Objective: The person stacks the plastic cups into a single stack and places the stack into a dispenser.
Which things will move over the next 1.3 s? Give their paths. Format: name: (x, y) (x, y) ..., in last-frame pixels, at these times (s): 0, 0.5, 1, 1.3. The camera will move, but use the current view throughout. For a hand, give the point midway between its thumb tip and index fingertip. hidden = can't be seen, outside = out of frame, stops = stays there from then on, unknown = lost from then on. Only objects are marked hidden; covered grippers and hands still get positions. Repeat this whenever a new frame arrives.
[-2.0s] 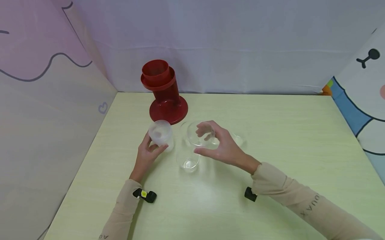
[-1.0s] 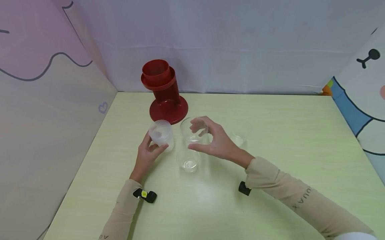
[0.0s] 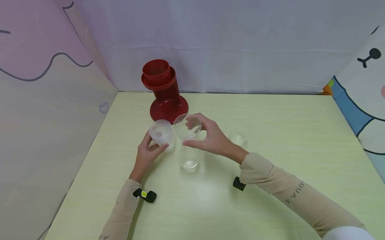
clear plastic cup: (188, 129) (183, 126) (177, 121) (173, 119)
right hand: (183, 131) (180, 128) (173, 124) (169, 121)

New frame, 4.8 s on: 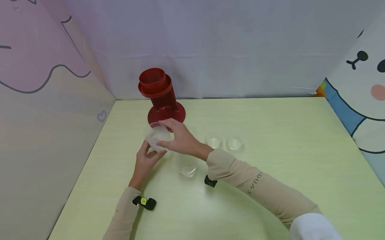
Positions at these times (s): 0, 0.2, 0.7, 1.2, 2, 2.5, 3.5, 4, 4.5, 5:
right hand: (156, 133) (157, 134) (162, 136) (167, 136) (175, 142) (178, 145) (183, 159) (186, 163) stops

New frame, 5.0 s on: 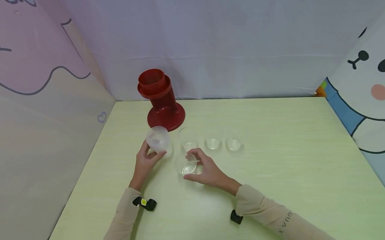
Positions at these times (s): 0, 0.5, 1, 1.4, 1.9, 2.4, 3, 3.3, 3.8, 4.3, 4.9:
clear plastic cup: (186, 165) (186, 165) (186, 165) (186, 164) (186, 161) (185, 159) (182, 158) (181, 156) (180, 153) (178, 150) (176, 146)
right hand: (185, 165) (184, 165) (184, 164) (185, 163) (185, 162) (183, 159) (180, 157) (179, 156) (177, 152) (177, 150) (175, 146)

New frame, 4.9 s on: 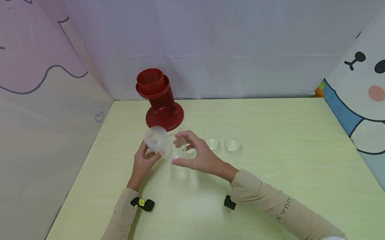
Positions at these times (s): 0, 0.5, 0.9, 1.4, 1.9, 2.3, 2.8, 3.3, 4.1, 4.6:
clear plastic cup: (174, 149) (174, 146) (173, 144) (172, 138) (169, 134) (166, 130) (162, 125) (158, 123) (152, 122) (149, 123)
right hand: (173, 148) (172, 145) (171, 143) (169, 137) (168, 134) (165, 129) (162, 124) (158, 122) (152, 121) (150, 123)

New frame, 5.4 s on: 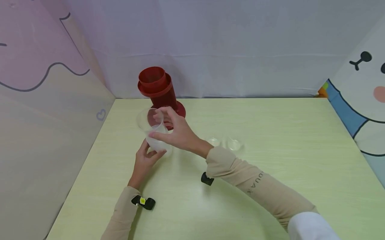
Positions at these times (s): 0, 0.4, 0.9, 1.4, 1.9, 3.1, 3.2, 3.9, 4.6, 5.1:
clear plastic cup: (152, 124) (154, 126) (156, 130) (157, 133) (158, 136) (157, 137) (157, 137) hidden hidden hidden
right hand: (152, 124) (154, 125) (156, 129) (156, 131) (158, 132) (163, 130) (164, 129) (171, 127) (175, 128) (176, 130)

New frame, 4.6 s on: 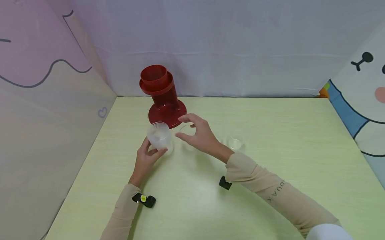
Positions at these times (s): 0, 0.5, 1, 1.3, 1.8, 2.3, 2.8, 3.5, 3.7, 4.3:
right hand: (176, 127) (177, 129) (178, 131) (180, 132) (182, 131) (182, 132) (181, 135) (182, 137) (182, 138) (182, 143)

